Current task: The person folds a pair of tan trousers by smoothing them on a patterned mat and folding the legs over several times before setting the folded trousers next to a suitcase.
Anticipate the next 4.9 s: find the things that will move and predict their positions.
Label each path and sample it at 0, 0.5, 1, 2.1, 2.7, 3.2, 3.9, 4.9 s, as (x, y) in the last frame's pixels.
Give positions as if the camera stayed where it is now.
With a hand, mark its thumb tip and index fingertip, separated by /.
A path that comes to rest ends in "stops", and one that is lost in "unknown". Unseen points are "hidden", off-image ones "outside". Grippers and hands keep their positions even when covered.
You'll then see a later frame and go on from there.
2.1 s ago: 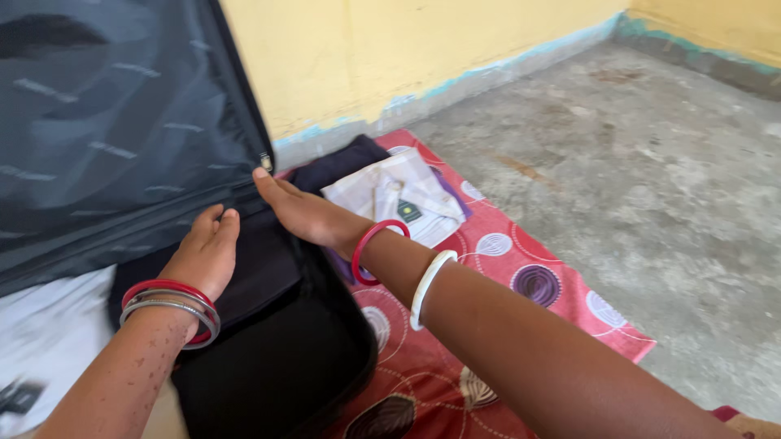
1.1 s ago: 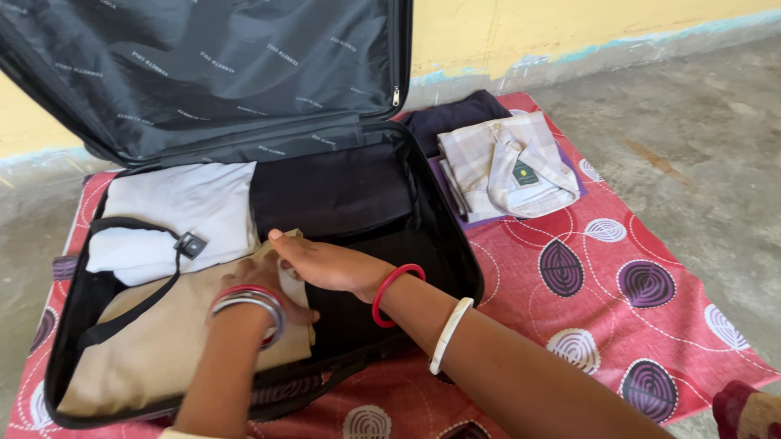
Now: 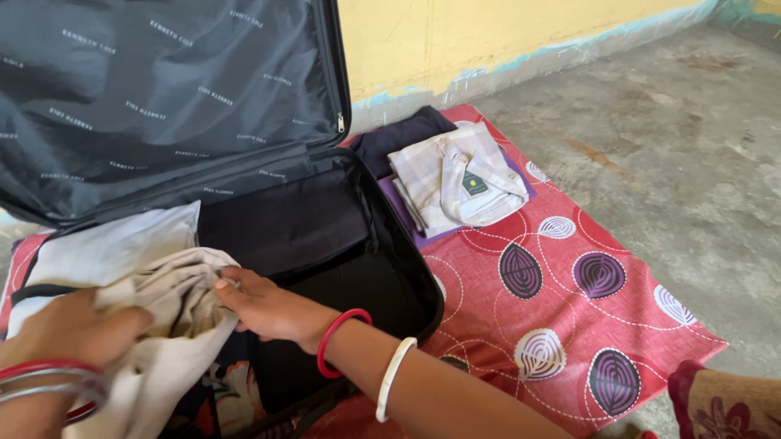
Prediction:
tan trousers: (159, 335) (136, 242) (317, 180) (526, 227) (502, 251) (511, 247) (552, 229) (536, 257)
left hand: (142, 320)/(102, 313) (105, 257)/(92, 242) (245, 126)/(280, 121) (553, 163)/(482, 149) (478, 257)/(443, 271) (490, 262)/(469, 262) (547, 278)/(504, 248) (482, 256)/(430, 261)
right hand: (219, 283)/(228, 274) (236, 202)/(210, 202) (391, 130)/(316, 141) (542, 165)/(518, 179) (522, 220)/(553, 205) (533, 224)/(557, 219) (582, 225)/(608, 217) (519, 245)/(520, 226)

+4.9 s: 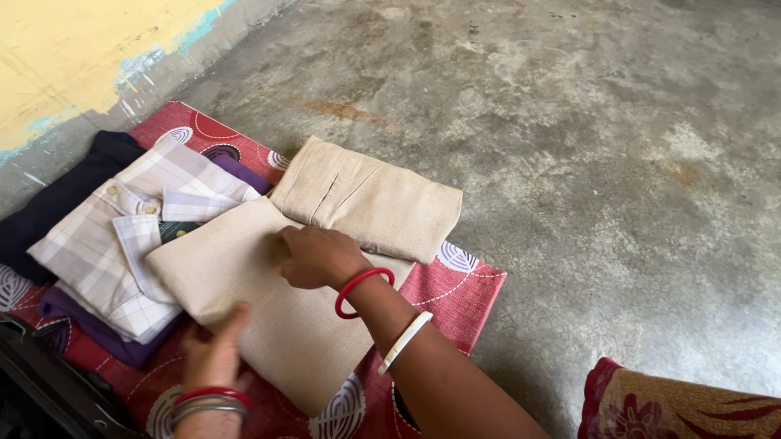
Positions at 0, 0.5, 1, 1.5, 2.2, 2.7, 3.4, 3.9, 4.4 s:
tan trousers: (311, 274) (327, 250) (357, 232) (330, 251) (316, 277) (308, 283) (334, 256) (366, 222) (389, 215)
left hand: (248, 306)/(196, 337) (295, 293)/(279, 294) (316, 292)/(293, 286) (142, 328)/(189, 293) (248, 366)/(177, 351) (251, 378)/(168, 365) (330, 248)/(308, 225) (381, 240)/(357, 211) (410, 223)/(400, 191)
right hand: (282, 274)/(281, 241) (314, 262)/(336, 226) (344, 233)/(357, 201) (225, 373)/(224, 302) (257, 347)/(266, 317) (247, 349)/(249, 318) (348, 221)/(336, 187) (396, 188)/(376, 148) (422, 177)/(422, 143)

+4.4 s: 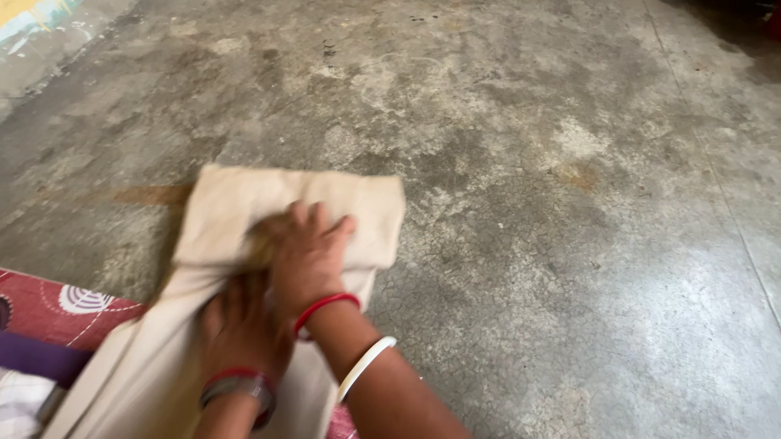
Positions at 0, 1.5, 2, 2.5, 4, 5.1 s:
tan trousers: (250, 329) (221, 410) outside outside outside outside
left hand: (289, 322)/(267, 282) outside outside outside outside outside
right hand: (282, 270)/(274, 222) outside outside outside outside outside/(69, 435)

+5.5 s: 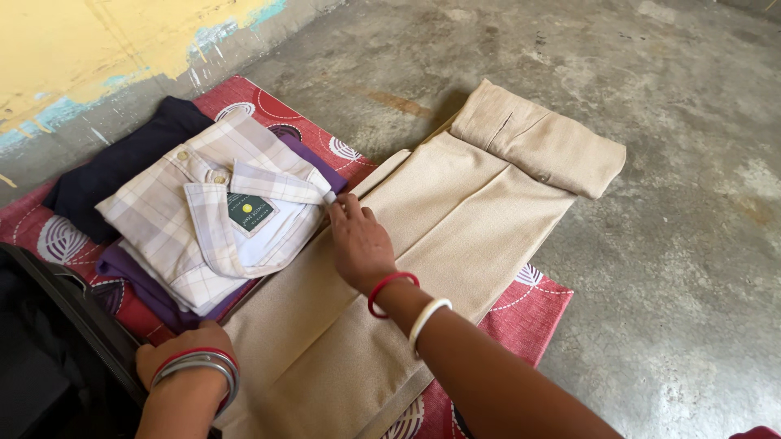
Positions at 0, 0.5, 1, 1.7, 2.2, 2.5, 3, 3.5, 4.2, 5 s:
tan trousers: (409, 259) (395, 267) (391, 266) (385, 267) (386, 265) (385, 269) (386, 272) (383, 276) (379, 275) (387, 275)
left hand: (211, 356)/(198, 340) (209, 358)/(199, 357) (217, 346)/(189, 354) (198, 318)/(184, 322) (183, 372)/(156, 348) (163, 356)/(147, 350) (186, 332)/(142, 368) (175, 344)/(158, 347) (173, 346)/(147, 362) (175, 342)/(151, 352)
right hand: (345, 237)/(333, 210) (274, 335)/(270, 301) (264, 359)/(259, 319) (185, 413)/(223, 329) (228, 363)/(243, 336) (224, 355)/(235, 322) outside/(213, 356) outside/(248, 410) outside outside

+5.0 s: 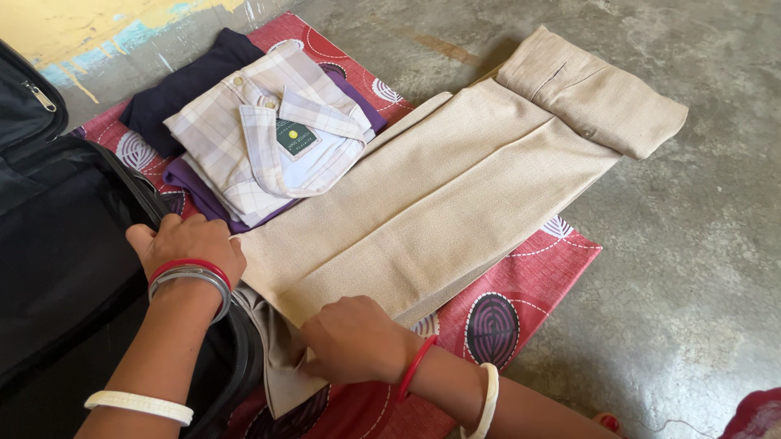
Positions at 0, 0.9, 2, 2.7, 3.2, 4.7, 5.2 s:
tan trousers: (421, 207) (416, 210) (429, 197) (428, 195) (432, 196) (455, 184) (449, 189)
left hand: (233, 241)/(214, 247) (229, 234)/(210, 247) (238, 250)/(235, 211) (271, 270)/(276, 235) (278, 289)/(272, 247) (337, 231)/(321, 182) (364, 262)/(333, 232)
right hand: (309, 374)/(309, 357) outside/(306, 387) (294, 377)/(307, 360) (296, 346)/(313, 332) (315, 351)/(312, 345) (374, 187)/(339, 202) (352, 225)/(355, 186)

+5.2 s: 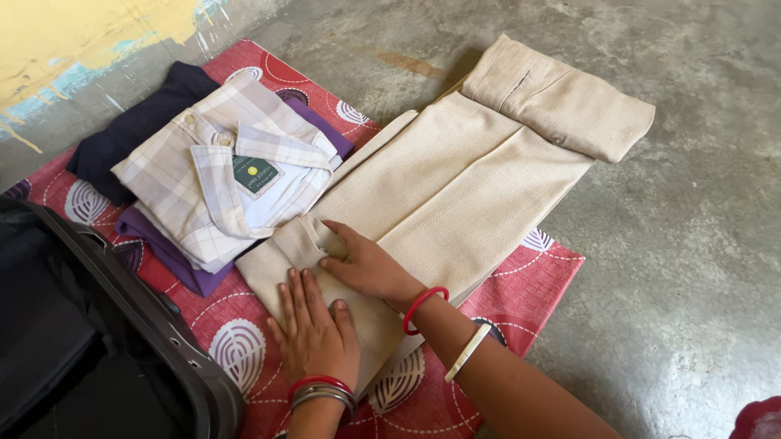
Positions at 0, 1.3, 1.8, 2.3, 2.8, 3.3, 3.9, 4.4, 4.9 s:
tan trousers: (421, 213) (425, 214) (420, 219) (420, 212) (427, 204) (427, 202) (425, 197) (426, 206) (433, 198)
left hand: (339, 301)/(303, 270) (313, 307)/(260, 274) (322, 302)/(281, 267) (333, 276)/(313, 255) (328, 212)/(325, 201) (326, 210)/(326, 204) (325, 214)/(325, 208) (372, 266)/(347, 220) (364, 216)/(354, 186)
right hand: (321, 263)/(323, 219) (306, 268)/(296, 233) (317, 270)/(309, 232) (350, 235)/(338, 215) (371, 182)/(366, 171) (372, 169)/(365, 162) (353, 218)/(347, 197) (358, 227)/(346, 199) (373, 198)/(369, 183)

